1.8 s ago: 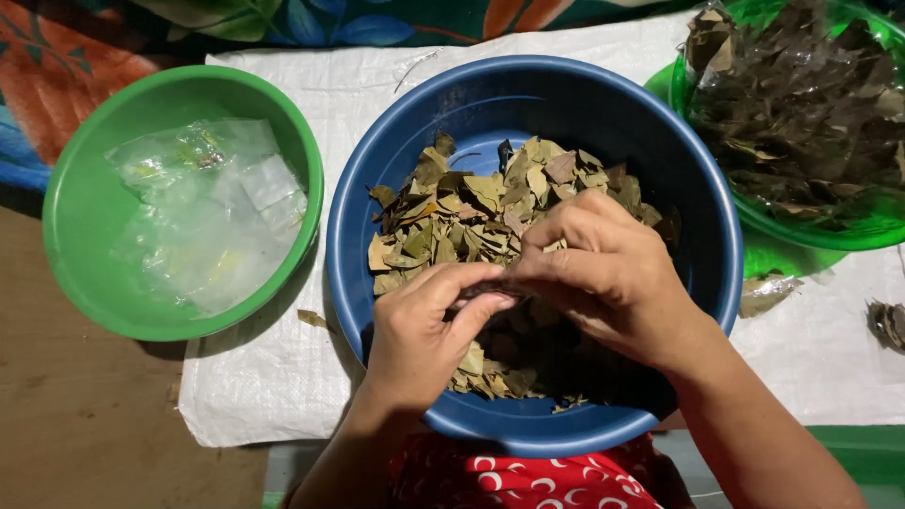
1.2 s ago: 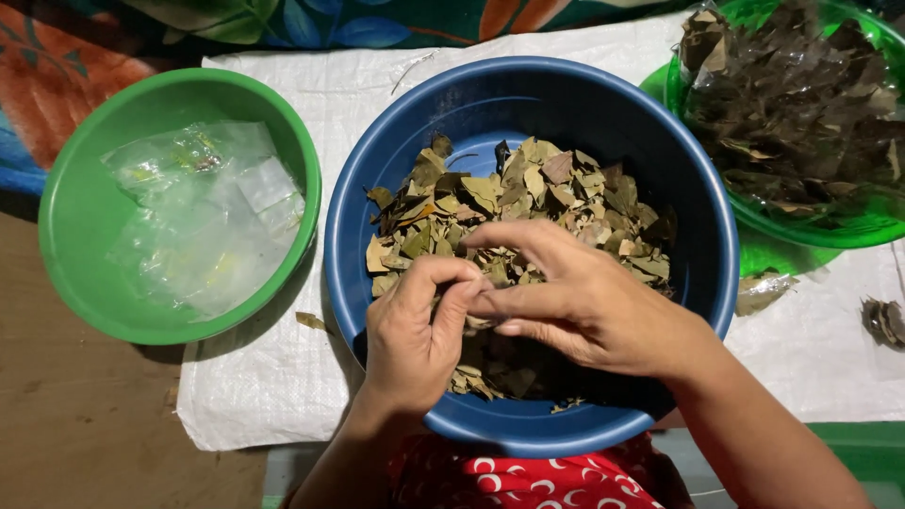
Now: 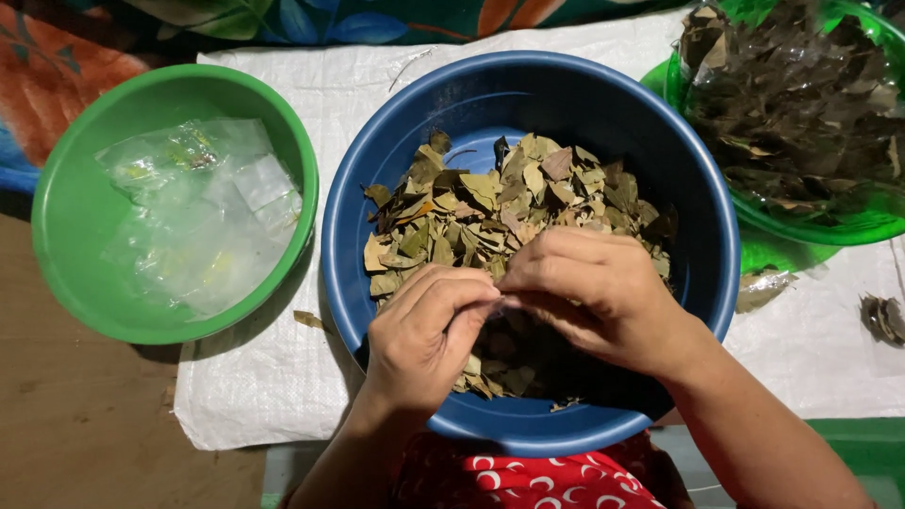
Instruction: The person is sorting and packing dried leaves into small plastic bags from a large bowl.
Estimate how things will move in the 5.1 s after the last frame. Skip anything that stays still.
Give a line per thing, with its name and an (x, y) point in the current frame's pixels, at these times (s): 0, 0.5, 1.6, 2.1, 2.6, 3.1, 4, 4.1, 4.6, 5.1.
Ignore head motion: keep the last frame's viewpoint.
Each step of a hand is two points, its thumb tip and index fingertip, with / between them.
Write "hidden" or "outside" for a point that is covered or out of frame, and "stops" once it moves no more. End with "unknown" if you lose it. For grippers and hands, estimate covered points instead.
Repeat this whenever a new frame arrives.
small clear plastic bag: (499, 307) (495, 320) (890, 227) (796, 192) hidden hidden hidden hidden hidden hidden
small clear plastic bag: hidden hidden hidden hidden hidden hidden (174, 229) (156, 214) (153, 179) (507, 268)
left hand: (497, 299)/(494, 295) (504, 308)/(501, 307) (463, 362)/(463, 357) (463, 356)/(460, 355) (457, 357)/(458, 358) (471, 377)/(465, 371) (173, 214)/(173, 212) (145, 203)/(149, 201) (140, 165)/(124, 158) (502, 242)/(518, 217)
right hand: (501, 307)/(502, 290) (502, 327)/(500, 298) outside (794, 216)/(786, 209) (663, 288)/(652, 251) (538, 414)/(483, 288) (574, 320)/(534, 292) (579, 322)/(531, 289) (572, 333)/(515, 280) (511, 258)/(506, 260)

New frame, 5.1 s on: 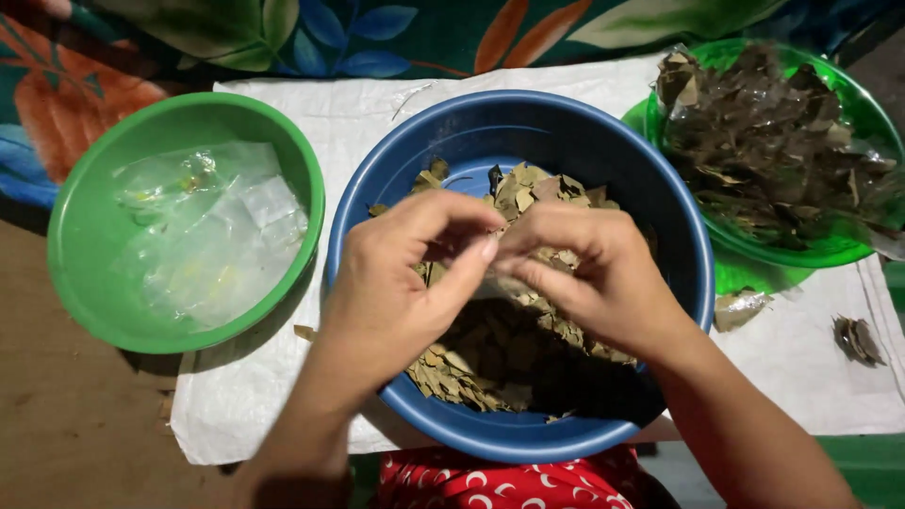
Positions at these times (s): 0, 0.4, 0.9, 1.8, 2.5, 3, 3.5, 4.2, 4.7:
small clear plastic bag: (495, 271) (497, 245) (464, 264) (484, 286) (483, 292) (474, 290) (488, 289) (479, 302) (464, 278)
dried leaf: hidden hidden hidden (525, 244) (505, 269) (541, 228) (529, 241) (490, 295) hidden
left hand: (491, 247)/(505, 225) (488, 250)/(483, 243) (447, 263)/(475, 274) (465, 293)/(465, 286) (476, 288)/(480, 275) (453, 287)/(467, 279) (471, 293)/(484, 276) (492, 309)/(494, 284) (453, 280)/(450, 262)
right hand: (498, 264)/(495, 266) (540, 211)/(508, 252) (502, 293)/(487, 277) (543, 241)/(525, 236) (523, 269)/(521, 266) (554, 226)/(566, 227) (547, 237)/(555, 233) (510, 307)/(486, 301) (512, 348)/(508, 299)

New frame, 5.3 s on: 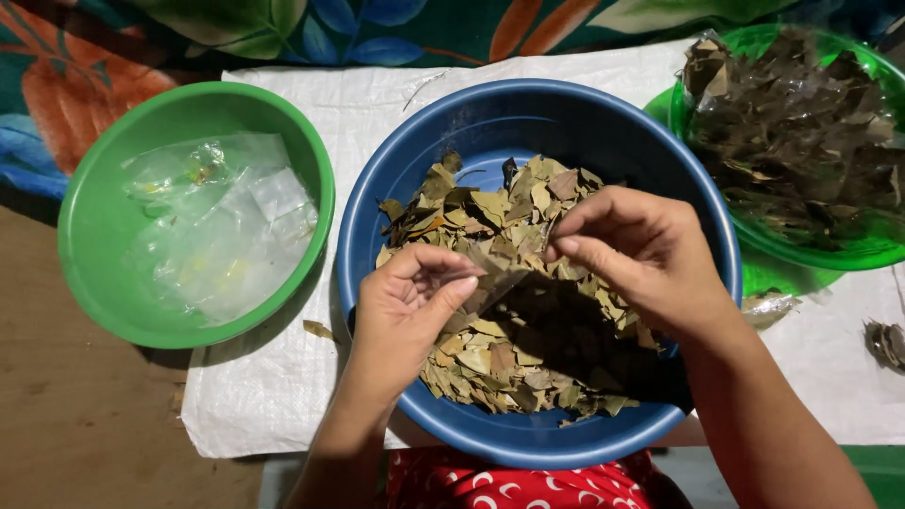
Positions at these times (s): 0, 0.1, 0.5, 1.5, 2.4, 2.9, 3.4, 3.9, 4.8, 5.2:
small clear plastic bag: (485, 284) (490, 289) (480, 281) (483, 293) (485, 298) (494, 302) (479, 299) (476, 290) (457, 282) (489, 297)
dried leaf: hidden hidden hidden (528, 254) (530, 255) (516, 276) hidden hidden hidden hidden
left hand: (473, 283)/(470, 266) (477, 284)/(477, 270) (464, 278)/(464, 263) (468, 287)/(473, 277) (473, 288)/(473, 274) (482, 296)/(482, 281) (497, 297)/(494, 277) (504, 306)/(495, 266) (467, 290)/(474, 274) (486, 300)/(486, 284)
right hand: (550, 250)/(546, 233) (553, 245)/(548, 229) (536, 306)/(527, 279) (548, 261)/(517, 255) (554, 258)/(553, 251) (534, 281)/(537, 272) (501, 305)/(492, 295) (522, 282)/(493, 276) (516, 306)/(505, 309) (557, 248)/(568, 227)

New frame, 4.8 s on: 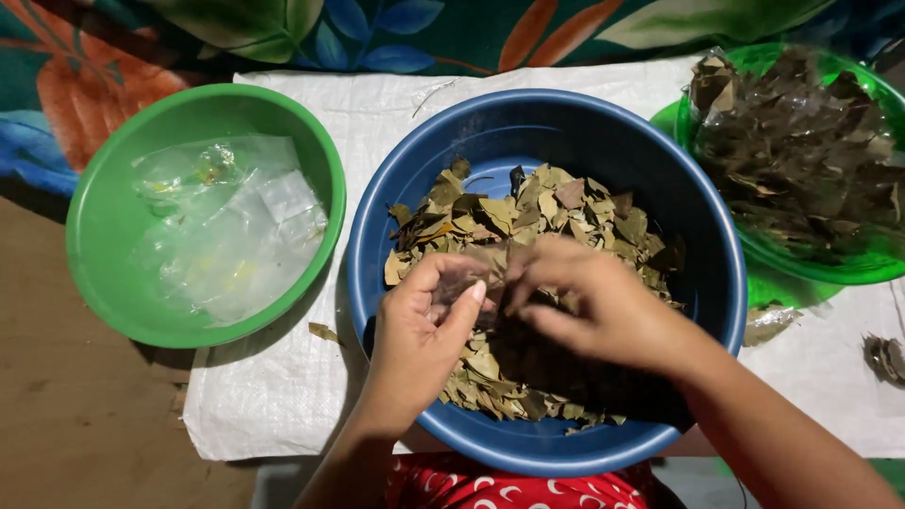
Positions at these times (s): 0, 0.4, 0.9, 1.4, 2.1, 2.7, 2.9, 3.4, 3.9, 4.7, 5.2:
small clear plastic bag: (471, 286) (502, 301) (512, 310) (503, 303) (461, 288) (481, 331) (498, 335) (518, 318) (511, 312) (476, 293) (489, 307)
dried leaf: hidden (570, 255) (573, 248) (572, 252) (582, 249) (552, 303) (528, 304) (519, 293) hidden hidden hidden
left hand: (481, 293)/(488, 278) (500, 304)/(500, 288) (499, 306)/(506, 301) (494, 297)/(510, 303) (450, 273)/(475, 297) (473, 296)/(488, 332) (487, 304)/(488, 349) (516, 335)/(512, 310) (518, 327)/(518, 300) (484, 292)/(484, 282) (491, 296)/(495, 291)
right hand: (528, 311)/(516, 314) (572, 254)/(584, 234) (586, 252)/(591, 241) (598, 244)/(608, 228) (604, 240)/(613, 224) (577, 302)/(566, 302) (570, 321)/(551, 312) (557, 303)/(541, 289) (544, 296)/(532, 258) (505, 343)/(503, 345) (571, 249)/(561, 242)

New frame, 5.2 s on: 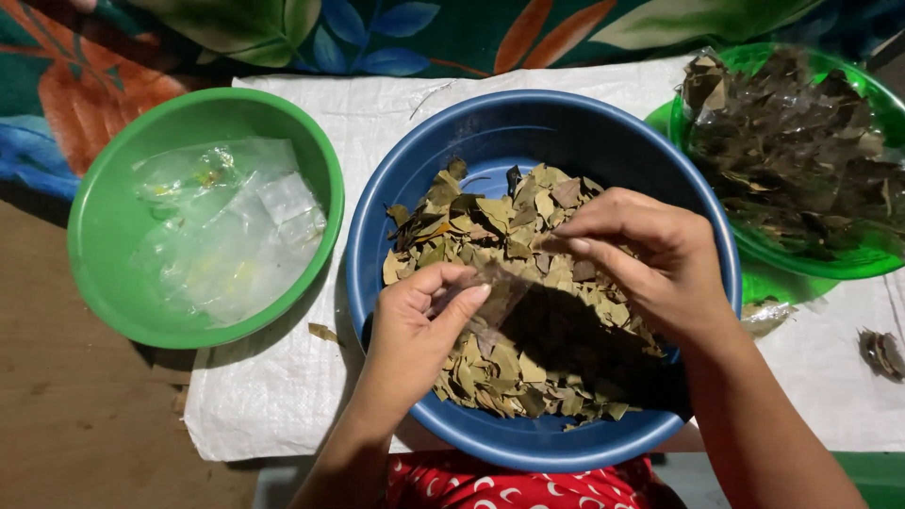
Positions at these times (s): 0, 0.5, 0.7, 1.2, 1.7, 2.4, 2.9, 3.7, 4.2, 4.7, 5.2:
small clear plastic bag: (488, 301) (499, 304) (503, 303) (503, 299) (505, 301) (498, 305) (475, 293) (505, 299) (509, 299) (497, 306) (483, 300)
dried leaf: (552, 245) (519, 278) (527, 266) (559, 237) (529, 277) hidden hidden hidden hidden hidden hidden
left hand: (490, 291)/(494, 285) (501, 299)/(511, 282) (497, 297)/(511, 283) (487, 284)/(504, 281) (491, 289)/(509, 264) (489, 287)/(507, 277) (454, 270)/(480, 273) (485, 279)/(507, 270) (488, 280)/(510, 271) (487, 282)/(510, 276) (471, 278)/(489, 266)
right hand: (567, 243)/(558, 236) (549, 279)/(541, 265) (562, 259)/(561, 252) (591, 233)/(595, 235) (557, 268)/(562, 268) (522, 308)/(506, 292) (525, 357)/(499, 360) (559, 260)/(544, 244) (540, 281)/(546, 275) (512, 313)/(515, 299) (543, 359)/(508, 319)

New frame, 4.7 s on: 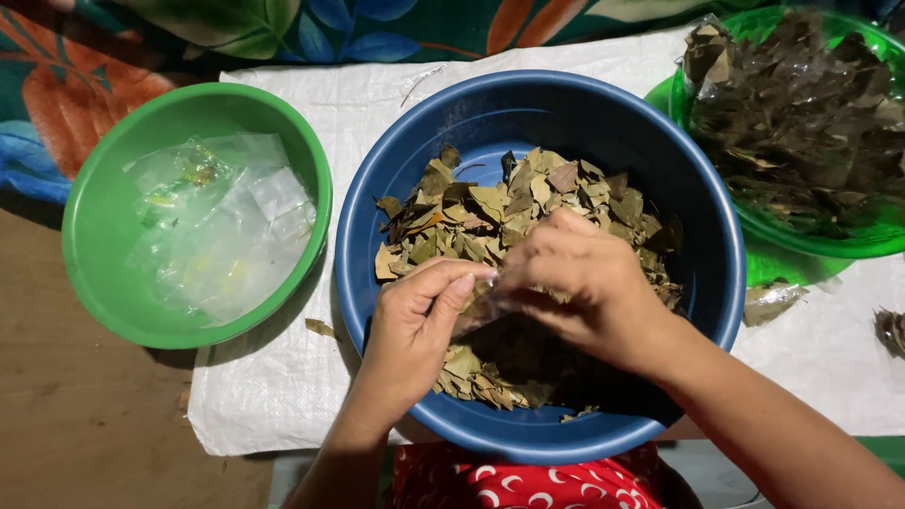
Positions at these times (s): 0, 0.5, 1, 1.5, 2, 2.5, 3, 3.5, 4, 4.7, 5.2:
small clear plastic bag: (481, 304) (468, 297) (473, 297) (469, 296) (481, 296) (511, 319) (504, 322) (494, 323) (475, 304) stops
dried leaf: hidden hidden hidden hidden (563, 240) (518, 270) (518, 296) (514, 290) (538, 245) (542, 245) (534, 255)
left hand: (470, 280)/(495, 272) (454, 276)/(474, 263) (462, 278)/(469, 262) (455, 280)/(459, 268) (459, 285)/(473, 269) (491, 310)/(499, 300) (489, 305)/(499, 294) (483, 299)/(490, 288) (459, 278)/(469, 267) (470, 285)/(467, 281) (464, 282)/(475, 276)
right hand: (497, 311)/(499, 297) (537, 354)/(500, 314) (526, 356)/(520, 347) (523, 330)/(497, 315) (564, 235)/(544, 201) (525, 256)/(510, 225) (533, 289)/(479, 275) (520, 288)/(506, 275) (543, 261)/(541, 207) (557, 252)/(565, 237) (561, 246)/(564, 242)

